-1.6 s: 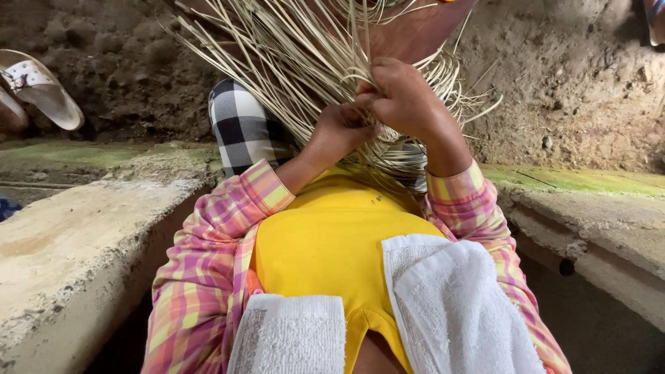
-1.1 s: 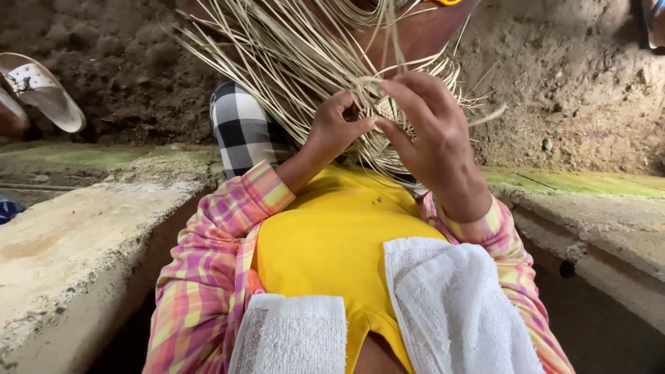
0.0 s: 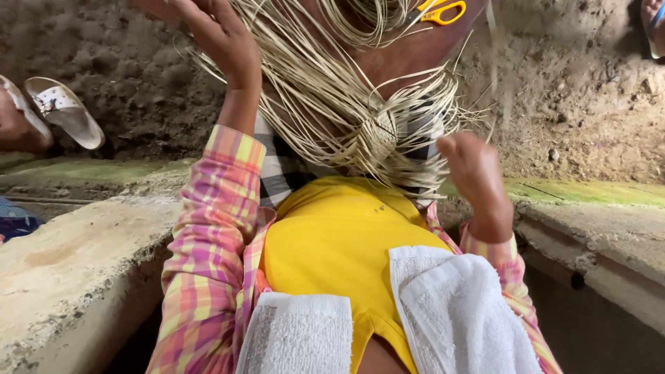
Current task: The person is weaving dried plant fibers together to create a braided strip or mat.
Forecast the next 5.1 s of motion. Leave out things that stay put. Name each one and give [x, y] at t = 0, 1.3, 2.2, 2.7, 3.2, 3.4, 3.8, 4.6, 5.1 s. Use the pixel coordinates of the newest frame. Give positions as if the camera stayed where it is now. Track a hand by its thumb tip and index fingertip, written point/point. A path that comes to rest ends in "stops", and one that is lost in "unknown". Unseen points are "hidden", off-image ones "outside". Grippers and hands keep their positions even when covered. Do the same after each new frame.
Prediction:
single dried fiber strand: hidden [357, 57] [447, 216] [489, 170] [389, 153] [393, 155] [385, 131] [361, 114] [374, 106]
left hand: outside [341, 83]/[362, 65] [353, 231]/[363, 230] [355, 190]/[360, 194] [345, 157]/[349, 160] [334, 152]/[339, 155] [343, 138]/[345, 143] [301, 84]/[315, 90] [309, 87]/[316, 94]
right hand: [437, 139]/[441, 156] [365, 82]/[365, 82] [484, 226]/[475, 214] [592, 152]/[588, 146] [403, 156]/[401, 155] [413, 156]/[411, 156] [399, 133]/[396, 121] [365, 138]/[374, 112] [386, 116]/[382, 109]

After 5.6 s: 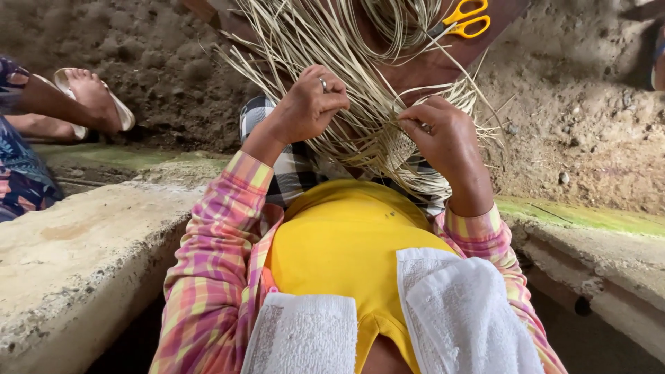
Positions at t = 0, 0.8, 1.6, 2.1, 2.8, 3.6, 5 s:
left hand: [340, 102]/[342, 114] [385, 127]/[396, 121] [387, 123]/[389, 117] [384, 115]/[384, 109] [389, 135]/[386, 134] [378, 128]/[379, 131] [385, 137]/[383, 137]
right hand: [404, 125]/[403, 117] [404, 122]/[406, 119] [403, 128]/[399, 118] [396, 122]/[394, 112] [414, 100]/[411, 97] [391, 150]/[395, 148] [391, 130]/[392, 138]

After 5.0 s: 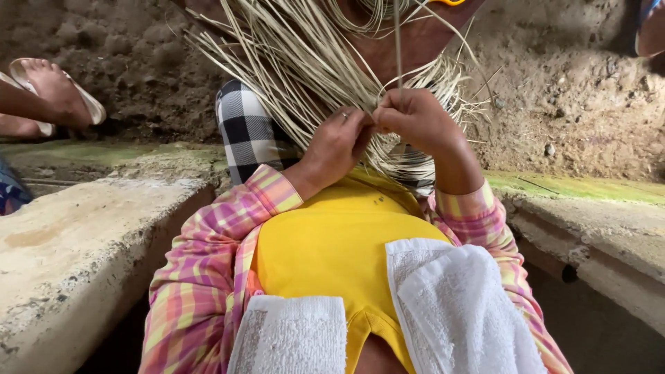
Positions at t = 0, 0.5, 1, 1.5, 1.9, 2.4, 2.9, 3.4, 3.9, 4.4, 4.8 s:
woven straw piece with long loose fibers: [379, 133] [380, 126] [372, 128] [373, 126] [379, 124] [378, 126] [381, 120] [386, 104] [365, 111] [359, 86] [360, 83]
left hand: [371, 124]/[369, 124] [361, 123]/[362, 128] [360, 114]/[361, 114] [358, 98]/[352, 122] [367, 112]/[347, 130] [367, 109]/[347, 131] [369, 113]/[343, 135] [381, 89]/[369, 91] [326, 23]/[317, 33] unknown

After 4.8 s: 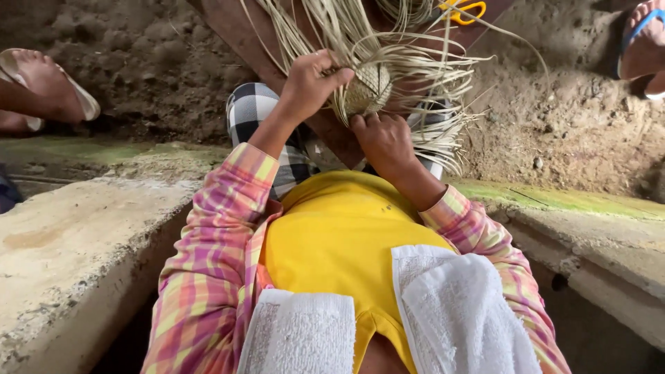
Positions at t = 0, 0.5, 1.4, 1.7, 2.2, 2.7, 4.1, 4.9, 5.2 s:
woven straw piece with long loose fibers: [367, 86] [367, 84] [382, 92] [387, 101] [392, 103] [401, 101] stops
left hand: [349, 75]/[352, 67] [347, 76]/[350, 72] [368, 101]/[367, 97] [378, 107]/[376, 91] [386, 100]/[381, 91] [334, 112]/[331, 106] [384, 109]/[346, 90] [402, 106]/[386, 99] [399, 103]/[389, 94]
right hand: [368, 127]/[364, 121] [428, 156]/[439, 110] [324, 81]/[322, 80] [255, 117]/[254, 109] [199, 221]/[197, 221] [312, 102]/[306, 106] [301, 103]/[300, 105] [264, 138]/[268, 141] [261, 131]/[265, 134]

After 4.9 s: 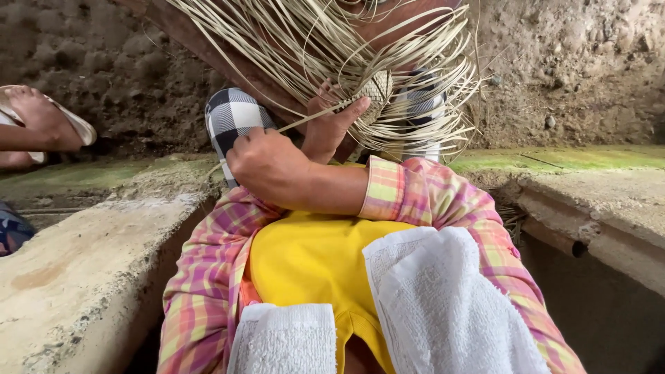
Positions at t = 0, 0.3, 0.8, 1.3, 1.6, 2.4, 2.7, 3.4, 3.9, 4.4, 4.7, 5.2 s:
woven straw piece with long loose fibers: [372, 93] [371, 92] [372, 88] [372, 82] [362, 85] [380, 99] [389, 105] [378, 112] [379, 118] [379, 113] [385, 113] [395, 114]
left hand: [377, 98]/[361, 92] [373, 96]/[363, 86] [366, 90]/[359, 89] [321, 108]/[316, 133] [336, 85]/[326, 93] [361, 100]/[364, 113] [372, 101]/[375, 115] [374, 136]/[380, 126] [357, 122]/[366, 120] [377, 124]/[381, 113] [382, 122]/[380, 120] [379, 123]/[380, 123]
right hand: [239, 151]/[244, 154] [236, 145]/[240, 147] [228, 152]/[231, 154] [238, 139]/[238, 140] [248, 172]/[223, 159] [396, 114]/[402, 89] [401, 106]/[397, 101] [385, 113]/[373, 71] [395, 127]/[371, 80] [377, 114]/[376, 107] [375, 127]/[383, 123] [397, 156]/[399, 156]

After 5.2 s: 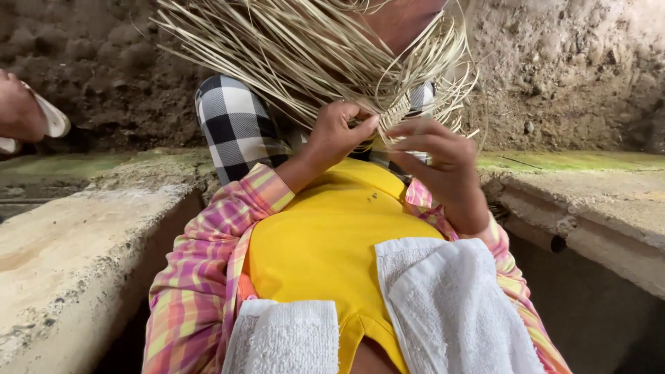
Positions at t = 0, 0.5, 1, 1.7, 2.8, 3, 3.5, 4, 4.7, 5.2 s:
left hand: [376, 118]/[376, 119] [371, 114]/[372, 118] [372, 117]/[370, 119] [375, 116]/[376, 112] [364, 112]/[357, 100] [370, 112]/[365, 108] [369, 110]/[364, 108] [374, 114]/[369, 108] [375, 118]/[370, 109] [376, 125]/[379, 118]
right hand: [394, 151]/[396, 151] [382, 133]/[386, 127] [384, 130]/[384, 128] [387, 127]/[382, 135] [383, 126]/[391, 125] [374, 145]/[380, 143] [388, 133]/[393, 125] [398, 128]/[396, 126] [376, 128]/[379, 125] [369, 70]/[373, 72]

